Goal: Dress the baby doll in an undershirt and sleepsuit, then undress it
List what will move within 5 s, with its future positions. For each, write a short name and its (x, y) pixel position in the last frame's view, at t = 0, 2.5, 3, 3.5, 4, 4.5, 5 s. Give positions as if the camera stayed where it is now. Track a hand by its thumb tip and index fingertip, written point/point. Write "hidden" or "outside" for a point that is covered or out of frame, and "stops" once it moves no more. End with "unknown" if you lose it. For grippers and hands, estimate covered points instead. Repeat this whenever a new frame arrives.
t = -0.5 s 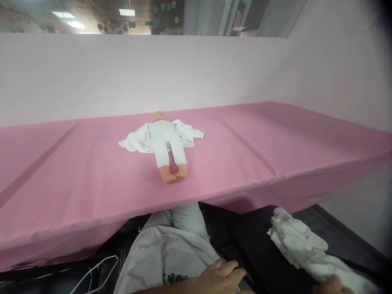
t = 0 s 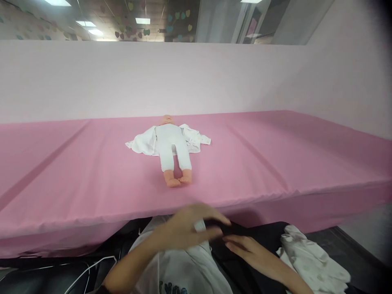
baby doll with white body: (171, 141) (175, 142) (175, 141) (177, 141) (180, 141) (179, 140) hidden
left hand: (223, 232)/(234, 225) (144, 140)/(142, 137) (147, 136)/(144, 136) (149, 137)/(147, 133) (147, 143)/(140, 140) (149, 143)/(143, 144) (143, 145)/(143, 142)

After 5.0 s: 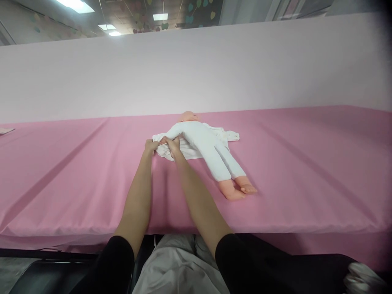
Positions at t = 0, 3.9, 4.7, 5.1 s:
plain white baby undershirt: (165, 150) (215, 134) (214, 141) (212, 141)
left hand: (160, 145)/(160, 142) (191, 137)/(181, 132) unknown

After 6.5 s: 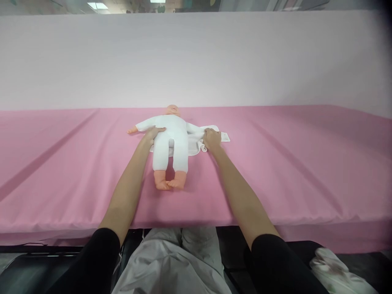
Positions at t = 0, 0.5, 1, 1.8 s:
right hand: (207, 133)/(204, 133) (206, 137)/(207, 134) (202, 135)/(206, 133) (208, 136)/(211, 126)

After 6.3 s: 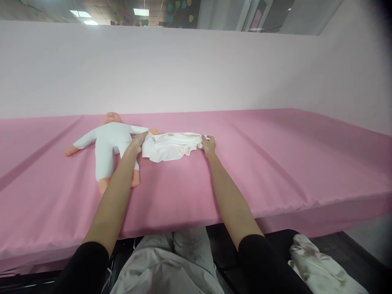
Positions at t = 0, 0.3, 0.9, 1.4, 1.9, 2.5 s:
plain white baby undershirt: (173, 146) (175, 145) (175, 145) (181, 146) (186, 147) (198, 163)
left hand: (150, 132)/(152, 134) (162, 138)/(161, 136) (157, 138)/(158, 126) (160, 137)/(165, 130) (162, 138)/(168, 125) (201, 153)/(213, 153)
right hand: (202, 136)/(206, 136) (197, 140)/(205, 136) (193, 149)/(201, 137) (213, 147)/(221, 140) (221, 145)/(225, 139) (207, 143)/(206, 132)

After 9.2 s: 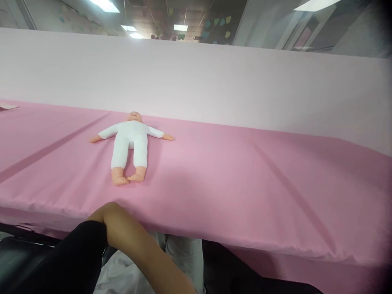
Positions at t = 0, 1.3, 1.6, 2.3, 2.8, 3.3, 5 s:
printed baby wrap shirt: hidden (219, 166) (220, 166) (220, 166) (240, 117) (183, 134) (187, 113)
printed baby pants: hidden (242, 174) (245, 178) (226, 175) stops

